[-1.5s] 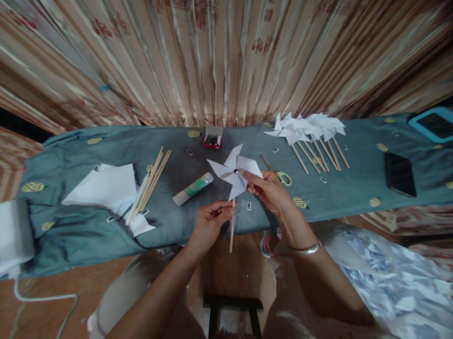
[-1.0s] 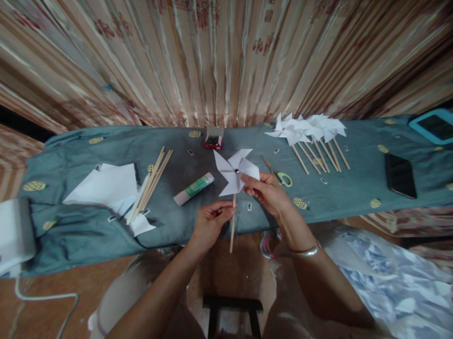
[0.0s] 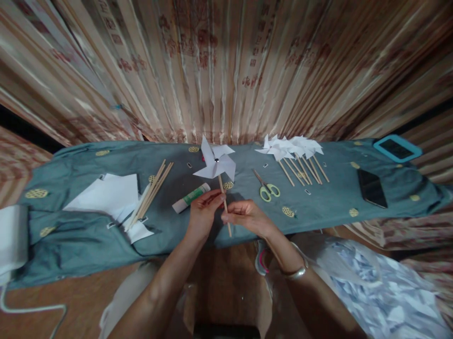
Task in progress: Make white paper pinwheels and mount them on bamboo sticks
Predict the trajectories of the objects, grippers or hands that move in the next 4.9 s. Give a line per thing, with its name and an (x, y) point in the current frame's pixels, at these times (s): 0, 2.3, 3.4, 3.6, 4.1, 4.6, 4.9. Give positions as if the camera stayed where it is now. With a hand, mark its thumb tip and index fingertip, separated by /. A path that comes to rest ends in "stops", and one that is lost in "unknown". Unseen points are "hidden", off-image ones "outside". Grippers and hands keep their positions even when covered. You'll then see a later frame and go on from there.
white paper pinwheel on a bamboo stick: (218, 170) (266, 155) stops
white paper square: (120, 194) (120, 194) (117, 196) (118, 196) (133, 178) (224, 216) (226, 214)
right hand: (220, 221)/(224, 219) (266, 179)/(266, 180) (241, 195)/(241, 193) (241, 195)/(241, 194) (241, 195)/(240, 192) (244, 218)/(243, 210) (236, 225)/(233, 228)

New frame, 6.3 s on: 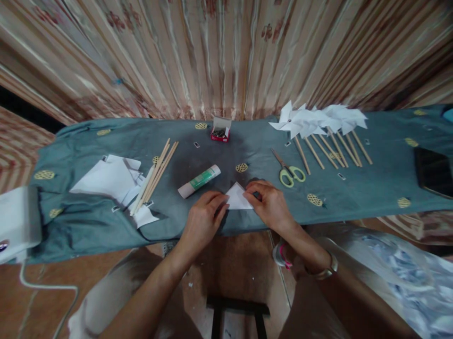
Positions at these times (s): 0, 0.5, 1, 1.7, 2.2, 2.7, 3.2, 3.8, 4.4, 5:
white paper square: (237, 198) (237, 198) (237, 197) (235, 196) (237, 195) (238, 198) (238, 198) (240, 204) (252, 199) (253, 205)
left hand: (225, 204)/(228, 199) (226, 203)/(229, 199) (229, 205)/(231, 200) (247, 227)/(248, 207) (245, 228)/(248, 207) (218, 230)/(221, 210) (219, 219)/(220, 201) (231, 207)/(239, 185) (243, 203)/(256, 201) (243, 218)/(247, 216)
right hand: (246, 193)/(245, 198) (245, 193)/(246, 197) (246, 192)/(246, 196) (246, 191)/(246, 196) (249, 199)/(248, 182) (263, 201)/(262, 183) (249, 202)/(248, 191) (249, 209)/(248, 211) (266, 209)/(249, 209) (267, 209)/(256, 208)

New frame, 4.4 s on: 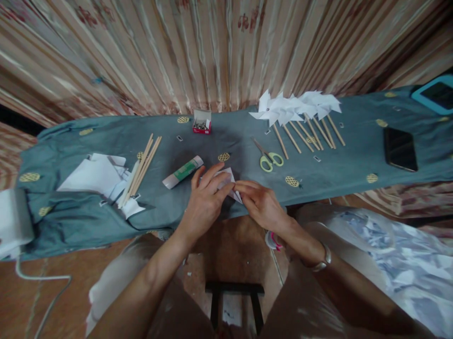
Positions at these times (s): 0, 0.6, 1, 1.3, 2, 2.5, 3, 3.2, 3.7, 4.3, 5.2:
white paper square: (229, 185) (232, 190) (226, 194) (225, 194) (226, 191) (224, 190) (225, 188) stops
left hand: (222, 189)/(234, 186) (224, 203)/(228, 201) (218, 206)/(219, 208) (219, 206)/(221, 207) (216, 206)/(221, 204) (213, 200)/(217, 200) (216, 199)/(220, 186) (229, 215)/(234, 197) (234, 221)/(231, 194) stops
right hand: (243, 192)/(229, 194) (246, 193)/(236, 193) (240, 194)/(238, 198) (237, 191)/(237, 197) (238, 203)/(232, 197) (235, 191)/(234, 194) (237, 188)/(238, 192) (236, 187)/(237, 191) (235, 186)/(237, 189) (235, 185)/(236, 189) (232, 187)/(234, 187)

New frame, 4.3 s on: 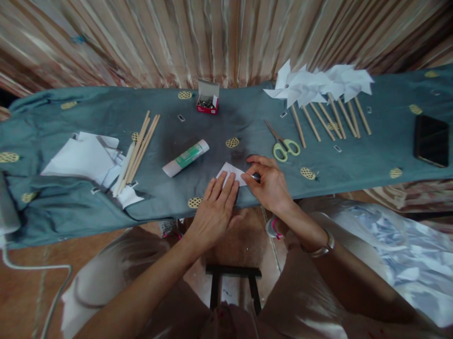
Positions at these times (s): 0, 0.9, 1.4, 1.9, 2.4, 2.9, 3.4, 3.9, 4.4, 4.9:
white paper square: (230, 174) (230, 175) (232, 176) (230, 179) (228, 179) (232, 170) (226, 168) (223, 157) (200, 136) (210, 139)
green-handled scissors: (282, 144) (282, 144) (282, 144) (282, 144) (282, 144) (282, 144) (280, 144) (276, 144) (265, 163) (249, 188)
left hand: (241, 213)/(238, 183) (238, 212)/(237, 182) (224, 213)/(226, 187) (203, 209)/(206, 197) (207, 184)/(208, 175) (231, 178)/(227, 196) (221, 173)/(216, 178) (211, 157)/(201, 173) (191, 140)/(190, 146) (203, 144)/(202, 147)
right hand: (244, 174)/(245, 179) (240, 177)/(243, 177) (253, 181)/(256, 170) (266, 177)/(259, 173) (248, 184)/(246, 182) (257, 175)/(254, 176) (286, 151)/(286, 145) (279, 151)/(279, 144) (258, 167)/(246, 164) (245, 203)/(232, 193)

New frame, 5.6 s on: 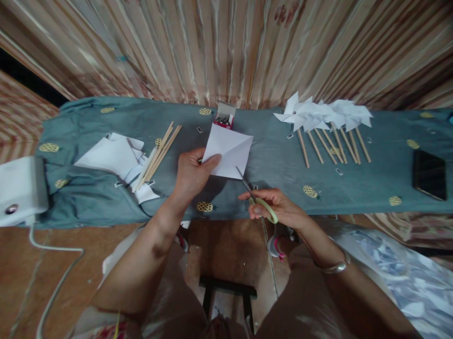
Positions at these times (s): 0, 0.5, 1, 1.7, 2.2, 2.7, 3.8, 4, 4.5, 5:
white paper square: (227, 152) (230, 153) (229, 154) (230, 157) (232, 157) (234, 160) (234, 160) (235, 160) (230, 156) (249, 186)
green-handled scissors: (254, 197) (253, 197) (253, 199) (252, 197) (252, 197) (252, 196) (252, 196) (252, 196) (272, 189) (281, 172)
left hand: (221, 156)/(219, 159) (222, 158)/(220, 162) (222, 159)/(220, 161) (224, 160)/(221, 165) (227, 161)/(223, 165) (229, 163)/(225, 167) (230, 164)/(225, 168) (229, 163)/(225, 168) (225, 161)/(221, 163) (245, 186)/(240, 188)
right hand: (248, 212)/(239, 202) (247, 212)/(239, 202) (246, 215)/(239, 202) (244, 212)/(239, 204) (244, 211)/(240, 204) (244, 211)/(239, 204) (243, 208)/(242, 204) (244, 209)/(242, 205) (271, 198)/(259, 198) (266, 185)/(267, 173)

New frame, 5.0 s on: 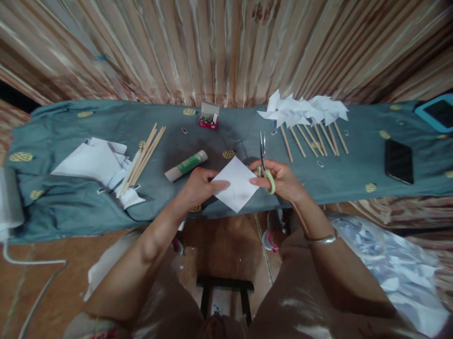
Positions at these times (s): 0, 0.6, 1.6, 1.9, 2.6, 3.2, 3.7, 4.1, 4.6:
white paper square: (236, 184) (230, 157) (207, 147) (205, 147) (211, 150) (211, 150) (210, 150) (209, 149) (214, 150)
green-handled scissors: (263, 169) (262, 161) (244, 183) (232, 197) (233, 194) stops
left hand: (231, 184)/(227, 186) (247, 181)/(242, 171) (214, 154)/(208, 158) (211, 153)/(207, 154) (215, 155)/(212, 155) (216, 157)/(212, 156) (214, 156)/(212, 155) (215, 157)/(211, 157) (219, 162)/(216, 162)
right hand: (249, 182)/(251, 170) (243, 167)/(252, 160) (232, 189)/(229, 190) (222, 207)/(224, 209) (223, 203)/(225, 206) (222, 204)/(226, 205) (223, 204)/(226, 204) (221, 206)/(224, 202) (222, 203)/(225, 202)

